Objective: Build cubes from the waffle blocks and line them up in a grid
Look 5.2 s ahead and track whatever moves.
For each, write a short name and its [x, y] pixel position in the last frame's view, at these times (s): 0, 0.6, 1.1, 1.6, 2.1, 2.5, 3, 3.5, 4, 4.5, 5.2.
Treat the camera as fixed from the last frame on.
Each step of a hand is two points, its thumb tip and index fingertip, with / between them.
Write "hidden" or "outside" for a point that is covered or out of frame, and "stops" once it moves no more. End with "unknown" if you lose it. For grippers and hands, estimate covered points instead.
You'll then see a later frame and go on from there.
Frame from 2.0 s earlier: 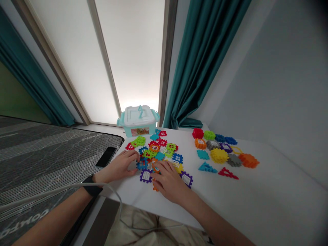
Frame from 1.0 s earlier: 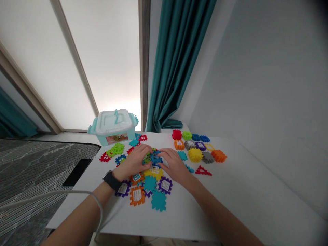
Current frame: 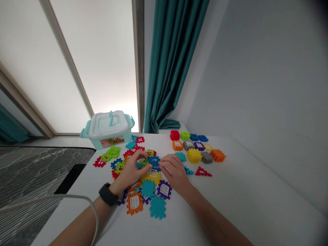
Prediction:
blue waffle block with window: [154, 163] [155, 162] [153, 162] [153, 162] [157, 167] [158, 168] [157, 167] [155, 165] [156, 165] [163, 164] [183, 159]
left hand: [149, 165]/[148, 158] [152, 168]/[151, 155] [150, 169]/[150, 155] [150, 170]/[151, 158] [152, 172]/[154, 159] [152, 174]/[155, 161] [151, 172]/[154, 161] [151, 168]/[153, 165] [149, 171]/[151, 159] [155, 170]/[156, 158] [174, 166]/[176, 154]
right hand: [161, 167]/[157, 167] [160, 162]/[161, 165] [161, 168]/[158, 162] [161, 169]/[157, 165] [163, 161]/[163, 165] [163, 162]/[163, 165] [163, 163]/[163, 165] [165, 169]/[160, 170] [158, 173]/[157, 162] [162, 171]/[161, 160] [185, 166]/[181, 158]

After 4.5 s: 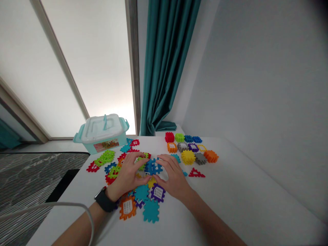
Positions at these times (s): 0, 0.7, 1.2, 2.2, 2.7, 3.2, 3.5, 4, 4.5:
blue waffle block with window: [155, 167] [175, 161] [188, 152] [195, 138] [194, 138] [194, 139] [195, 138] [189, 138] [189, 138]
left hand: [148, 174]/[149, 161] [167, 168]/[169, 156] [179, 158]/[180, 147] [172, 156]/[174, 150] [171, 157]/[174, 150] [172, 157]/[174, 150] [171, 158]/[173, 151] [170, 156]/[171, 153] [161, 157]/[162, 154]
right hand: [155, 175]/[154, 163] [178, 168]/[173, 160] [193, 156]/[189, 151] [194, 140]/[193, 138] [193, 141]/[190, 136] [192, 141]/[189, 135] [192, 141]/[189, 135] [189, 143]/[185, 138] [178, 151]/[174, 144]

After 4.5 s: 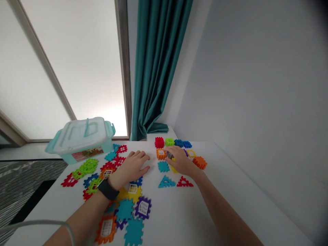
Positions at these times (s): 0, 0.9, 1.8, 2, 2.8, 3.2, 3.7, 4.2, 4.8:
lime green waffle block with window: [130, 165] [130, 165] [130, 169] [130, 171] [137, 175] [138, 174] [135, 175] [135, 179] [134, 176]
left hand: [148, 167]/[150, 163] [126, 178]/[129, 175] [123, 177]/[126, 174] [123, 178]/[126, 174] [131, 182]/[131, 175] [129, 182]/[131, 175] [125, 175]/[127, 175] [125, 177]/[129, 176] [128, 184]/[129, 171]
right hand: [167, 159]/[163, 151] [137, 184]/[131, 174] [137, 189]/[131, 182] [137, 189]/[131, 182] [138, 185]/[139, 169] [139, 185]/[140, 170] [137, 186]/[138, 172] [136, 189]/[136, 173] [138, 185]/[138, 169]

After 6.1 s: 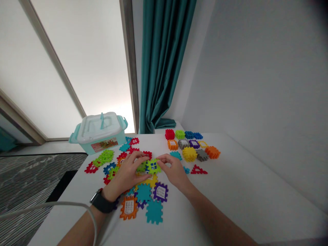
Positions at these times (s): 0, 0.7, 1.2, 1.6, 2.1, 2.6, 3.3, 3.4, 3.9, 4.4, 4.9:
lime green waffle block with window: [154, 166] [153, 166] [152, 166] [151, 165] [148, 164] [152, 166] [150, 164] [150, 164] [156, 161] [176, 156] [187, 142]
left hand: [148, 174]/[150, 160] [147, 173]/[151, 159] [144, 173]/[150, 160] [143, 172]/[149, 159] [144, 169]/[149, 161] [148, 173]/[148, 161] [149, 172]/[147, 159] [149, 172]/[147, 159] [154, 169]/[150, 157] [174, 166]/[169, 153] [170, 151]/[170, 146]
right hand: [157, 162]/[156, 162] [156, 161]/[156, 163] [156, 160]/[155, 163] [159, 161]/[156, 161] [156, 168]/[151, 167] [156, 163]/[153, 159] [154, 171]/[150, 161] [154, 171]/[151, 162] [158, 168]/[157, 160] [177, 164]/[174, 155] [189, 147]/[187, 140]

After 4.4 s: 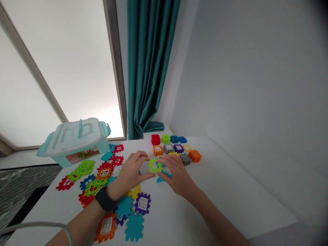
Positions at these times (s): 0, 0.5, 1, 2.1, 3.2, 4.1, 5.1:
lime green waffle block with window: [156, 165] [169, 149] [168, 138] [166, 138] stops
left hand: [155, 174]/[151, 162] [153, 158]/[154, 153] [148, 161]/[150, 158] [144, 161]/[151, 160] [145, 163]/[150, 161] [144, 161]/[147, 158] [117, 178]/[121, 174]
right hand: [158, 172]/[156, 163] [172, 153]/[171, 146] [171, 142]/[170, 137] [169, 140]/[167, 134] [169, 140]/[167, 133] [157, 153]/[153, 148] [133, 169]/[130, 166]

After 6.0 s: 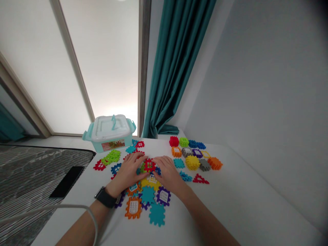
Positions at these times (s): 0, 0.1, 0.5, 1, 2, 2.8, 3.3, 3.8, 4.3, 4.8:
red waffle block with window: [150, 165] [149, 166] [150, 167] [149, 167] [155, 168] [151, 164] [151, 165] [155, 169] stops
left hand: [147, 172]/[148, 158] [147, 172]/[148, 160] [147, 173]/[148, 160] [148, 173]/[149, 161] [150, 171]/[155, 171] [148, 171]/[148, 159] [149, 172]/[149, 160] [148, 169]/[149, 171] stops
right hand: [155, 172]/[150, 163] [154, 172]/[150, 164] [155, 173]/[151, 163] [157, 172]/[152, 166] [160, 167]/[157, 166] [159, 172]/[155, 162] [158, 172]/[156, 163] [160, 166]/[158, 168] stops

